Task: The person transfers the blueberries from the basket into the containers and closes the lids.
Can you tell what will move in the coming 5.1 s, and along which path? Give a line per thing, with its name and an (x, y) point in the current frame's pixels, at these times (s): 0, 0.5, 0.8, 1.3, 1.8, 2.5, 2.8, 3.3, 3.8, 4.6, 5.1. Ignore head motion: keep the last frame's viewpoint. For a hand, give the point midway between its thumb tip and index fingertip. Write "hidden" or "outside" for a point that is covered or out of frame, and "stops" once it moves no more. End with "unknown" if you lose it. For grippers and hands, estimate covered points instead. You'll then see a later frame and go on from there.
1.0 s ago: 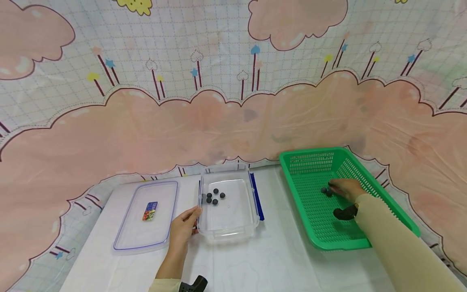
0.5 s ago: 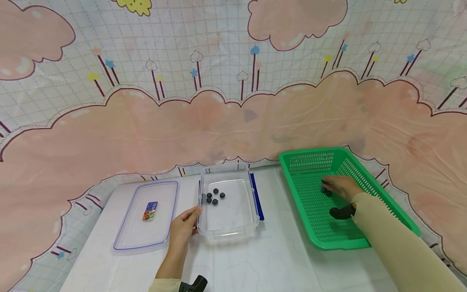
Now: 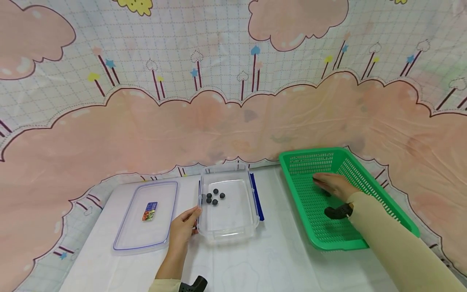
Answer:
dark blueberry: (315, 180) (304, 179) (299, 179) (295, 181) (293, 182) (290, 182) (284, 183) (274, 181) (262, 180) (246, 184) (236, 182)
right hand: (310, 176) (297, 176) (294, 175) (290, 176) (287, 177) (285, 178) (278, 180) (268, 178) (257, 176) (241, 180) (231, 177)

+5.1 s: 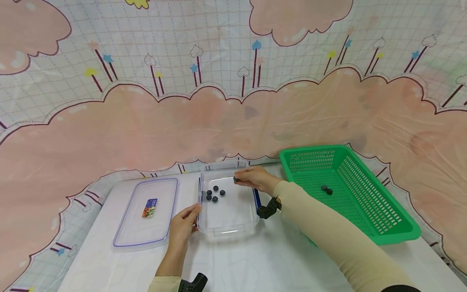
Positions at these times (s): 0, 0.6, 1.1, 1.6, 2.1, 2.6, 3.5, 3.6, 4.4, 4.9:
dark blueberry: (236, 179) (230, 181) (223, 188) (215, 194) stops
right hand: (231, 175) (223, 177) (217, 185) (217, 185) (256, 161) (318, 163) (324, 188) (323, 189) (324, 188) (319, 178)

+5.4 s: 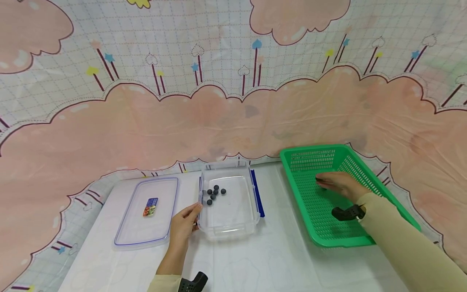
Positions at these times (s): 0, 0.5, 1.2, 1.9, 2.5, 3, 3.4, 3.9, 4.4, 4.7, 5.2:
dark blueberry: (318, 180) (306, 179) (294, 180) (282, 179) (272, 177) (259, 178) (250, 182) (242, 182) (227, 185) (223, 188) (223, 189)
right hand: (309, 176) (297, 175) (289, 175) (277, 175) (267, 172) (255, 175) (246, 181) (237, 181) (221, 182) (217, 186) (217, 187)

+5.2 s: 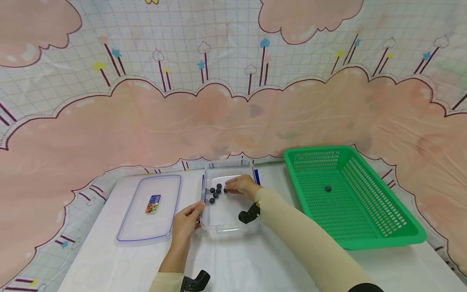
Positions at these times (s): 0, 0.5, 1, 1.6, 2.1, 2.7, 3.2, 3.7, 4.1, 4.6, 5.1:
dark blueberry: (227, 187) (226, 189) (221, 209) stops
dark blueberry: (328, 189) (328, 189) (328, 189) (328, 189) (330, 189) (329, 190) (328, 189) (321, 182) (314, 178) (312, 177) (304, 175)
right hand: (220, 186) (220, 188) (226, 170) (319, 162) (322, 184) (321, 188) (320, 186) (315, 176) (308, 173) (305, 172) (297, 171)

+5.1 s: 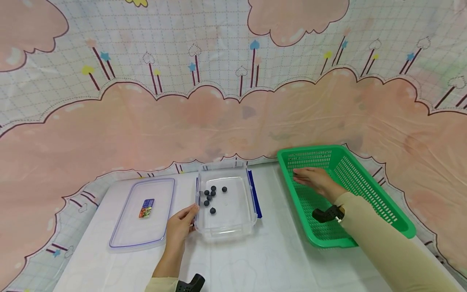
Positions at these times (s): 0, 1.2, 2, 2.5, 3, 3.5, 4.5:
dark blueberry: (296, 175) (274, 174) (252, 184) (245, 183) (237, 181) (230, 181) (222, 192)
right hand: (290, 171) (270, 170) (248, 180) (239, 181) (232, 178) (224, 177) (215, 191)

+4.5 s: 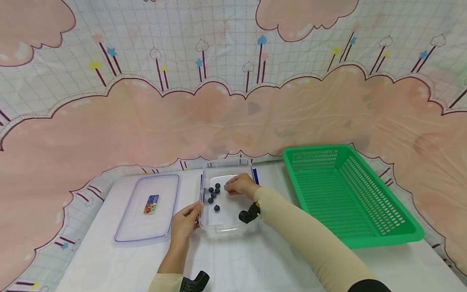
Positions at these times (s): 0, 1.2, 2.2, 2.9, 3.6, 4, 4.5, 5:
dark blueberry: (227, 188) (220, 201) stops
left hand: (197, 203) (199, 201) (199, 202) (129, 212) (115, 228) stops
right hand: (220, 187) (220, 176) (247, 173) (247, 175) (209, 168) (165, 202) (168, 218) (168, 213)

